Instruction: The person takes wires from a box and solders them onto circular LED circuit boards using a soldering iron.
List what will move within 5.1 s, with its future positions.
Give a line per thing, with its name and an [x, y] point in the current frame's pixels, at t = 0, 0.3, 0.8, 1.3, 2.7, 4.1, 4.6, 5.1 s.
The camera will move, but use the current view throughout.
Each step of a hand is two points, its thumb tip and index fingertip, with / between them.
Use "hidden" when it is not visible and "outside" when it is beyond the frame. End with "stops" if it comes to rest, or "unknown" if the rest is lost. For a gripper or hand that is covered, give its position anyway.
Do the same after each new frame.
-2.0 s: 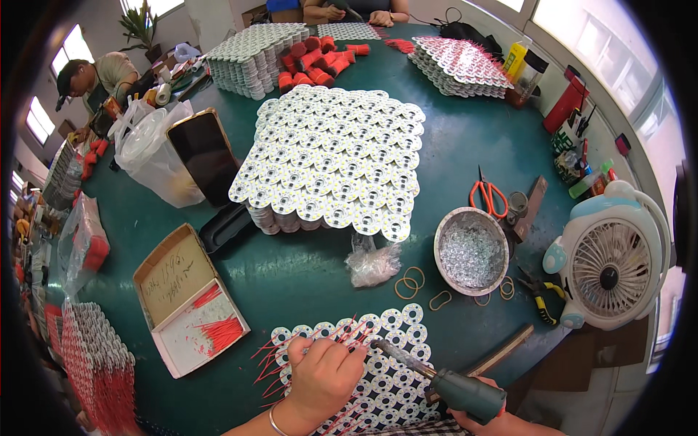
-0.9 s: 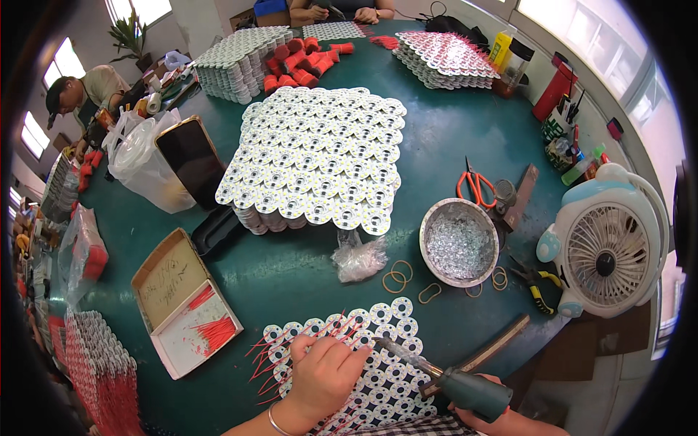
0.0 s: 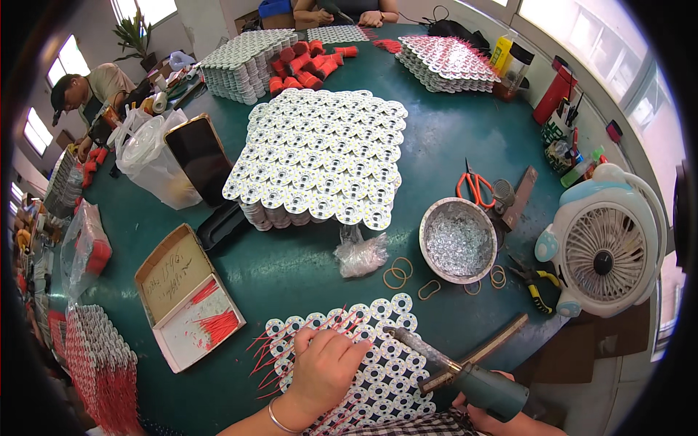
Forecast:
green soldering gun: [471, 379] [461, 387] [449, 388] [444, 386] [455, 395] [454, 403] stops
left hand: [357, 356]/[366, 347] [353, 368]/[365, 360] [354, 367]/[360, 361] [350, 365]/[361, 358] [364, 370]/[367, 364] [361, 381]/[365, 376] [367, 384]/[371, 380] [362, 389]/[372, 383]
right hand: [454, 404]/[456, 376] [450, 408]/[454, 381] [452, 412]/[449, 391] [447, 410]/[450, 389] [453, 414]/[452, 401] [448, 416]/[448, 404] [449, 425]/[449, 413] [450, 424]/[451, 414]

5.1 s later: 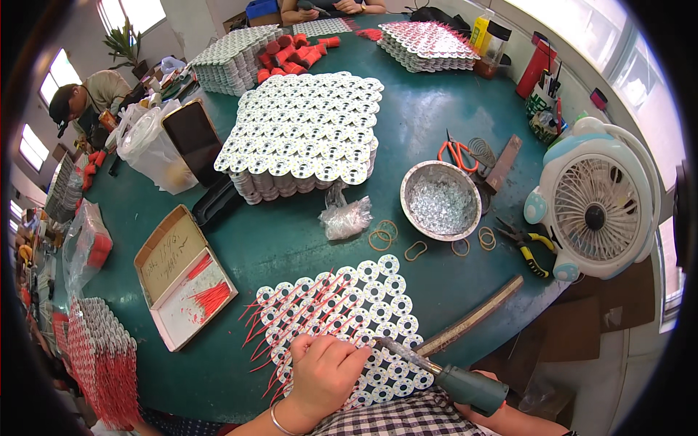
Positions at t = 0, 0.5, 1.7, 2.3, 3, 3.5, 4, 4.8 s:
green soldering gun: [453, 380] [451, 381] [493, 312] [494, 312] [494, 311] [484, 350] [458, 378] [484, 357]
left hand: [356, 359]/[365, 352] [358, 359]/[366, 355] [329, 273]/[318, 274] [344, 284]/[335, 282] [335, 282]/[329, 279] [357, 363]/[364, 351] stops
right hand: [452, 399]/[452, 388] [449, 400]/[448, 390] [493, 343]/[470, 325] [497, 340]/[469, 325] [490, 345]/[465, 327] [472, 382]/[464, 353] [457, 396]/[464, 370] [481, 383]/[468, 361]

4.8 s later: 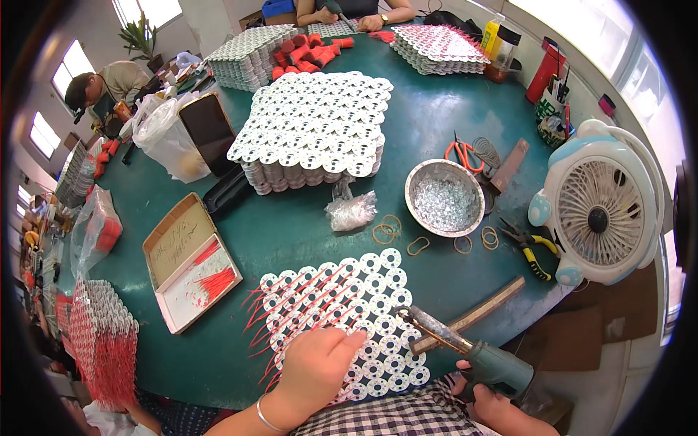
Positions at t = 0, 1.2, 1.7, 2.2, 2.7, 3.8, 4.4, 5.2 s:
green soldering gun: [482, 359] [453, 380] [467, 379] [462, 388] [454, 387] [506, 302] [510, 304] [497, 307]
bunch of red wires: [216, 282] [216, 282] [216, 282] [216, 282] [216, 282] [229, 276] [183, 254] [287, 347]
left hand: [352, 354]/[362, 341] [352, 362]/[359, 354] [356, 360]/[360, 354] [364, 365]/[367, 361] [364, 365]/[367, 361] [225, 281]/[225, 272] [188, 255]/[186, 240] [275, 345]/[283, 342]
right hand: [478, 384]/[466, 362] [446, 401]/[457, 375] [451, 399]/[455, 377] [454, 406]/[454, 384] [451, 405]/[459, 381] [505, 332]/[497, 306] [507, 331]/[496, 305] [492, 338]/[483, 313]

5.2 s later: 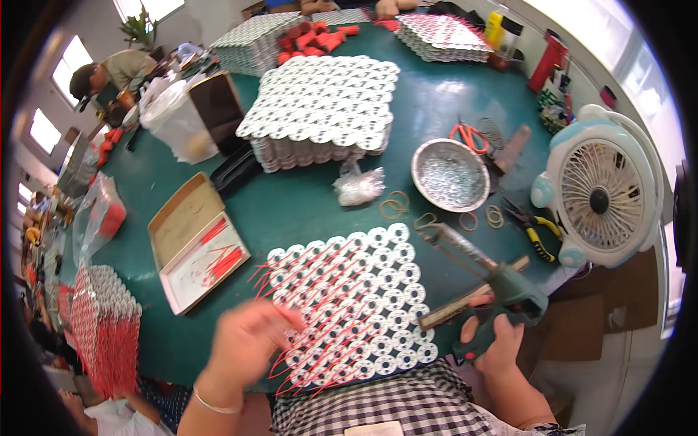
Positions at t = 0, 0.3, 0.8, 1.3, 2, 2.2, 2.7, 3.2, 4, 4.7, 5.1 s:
green soldering gun: [504, 286] [449, 339] [419, 346] [494, 336] [417, 344] [430, 334] [499, 337] [472, 375] stops
bunch of red wires: [294, 324] [398, 369] [399, 370] [375, 358] [393, 360] [393, 364] [366, 368] [370, 352] [372, 351] [376, 354] [377, 354]
left hand: [282, 322]/[291, 319] [394, 376]/[406, 375] [395, 375]/[408, 373] [371, 368]/[387, 357] [386, 371]/[397, 362] [388, 369]/[400, 365] [361, 370]/[369, 361] [368, 362]/[374, 356] [366, 362]/[373, 355] [375, 366]/[379, 361] [376, 366]/[381, 359]
right hand: [499, 317]/[490, 292] [450, 373]/[429, 334] [432, 376]/[413, 345] [501, 368]/[477, 331] [422, 378]/[413, 342] [428, 375]/[414, 339] [500, 370]/[479, 329] [474, 401]/[483, 370] [471, 397]/[466, 381] [473, 402]/[471, 385] [475, 399]/[473, 380]

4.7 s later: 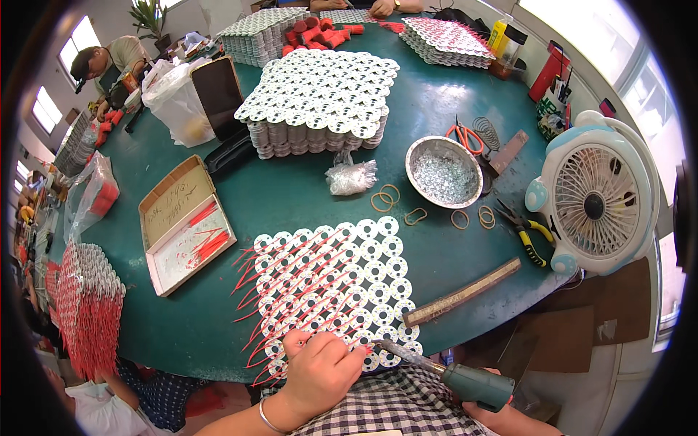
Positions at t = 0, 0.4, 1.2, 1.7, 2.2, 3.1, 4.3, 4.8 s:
green soldering gun: [458, 378] [458, 378] [479, 370] [454, 384] [472, 382] [460, 386] [508, 252] [466, 272]
bunch of red wires: [360, 348] [361, 348] [358, 367] [357, 362] [358, 365] [362, 365] [353, 267] [357, 256]
left hand: [358, 360]/[362, 355] [359, 360]/[365, 353] [346, 371]/[350, 368] [353, 372]/[356, 368] [349, 375]/[355, 367] [358, 377]/[363, 370] [338, 276]/[350, 268] unknown
right hand: [458, 404]/[457, 386] [460, 401]/[459, 382] [481, 396]/[464, 380] [455, 408]/[450, 392] [476, 399]/[468, 387] [465, 405]/[463, 392] [512, 293]/[500, 253] [477, 298]/[467, 273]

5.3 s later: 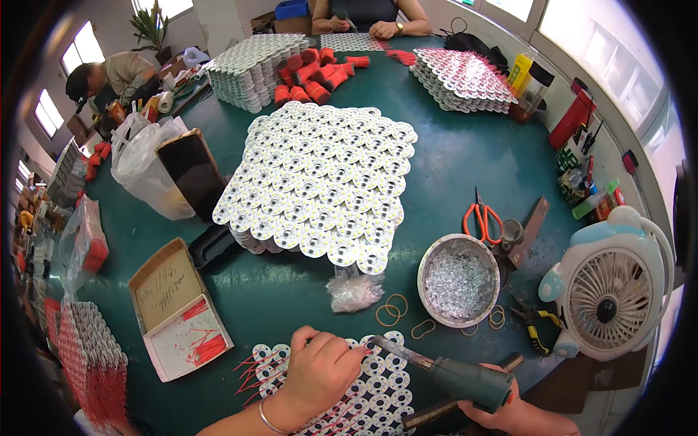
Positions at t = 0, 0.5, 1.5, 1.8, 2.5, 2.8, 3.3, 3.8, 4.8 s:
green soldering gun: [449, 375] [465, 379] [454, 385] [450, 386] [458, 402] [449, 401] [465, 406] [457, 407] [471, 412]
bunch of red wires: [363, 351] [362, 351] [370, 351] [371, 351] [365, 366] [365, 366] [364, 366] [371, 370] [368, 382]
left hand: [355, 363]/[362, 355] [356, 361]/[361, 354] [367, 361]/[369, 360] [366, 362]/[369, 359] [359, 378]/[366, 373] [359, 379]/[366, 372] [357, 379]/[365, 372] [366, 382]/[373, 376] [363, 392]/[371, 387]
right hand: [457, 403]/[460, 375] [463, 400]/[467, 381] [454, 413]/[465, 384] [451, 414]/[461, 385] [453, 423]/[460, 399] [442, 429]/[457, 400] [448, 429]/[460, 404] [451, 432]/[461, 408] [454, 435]/[460, 420]

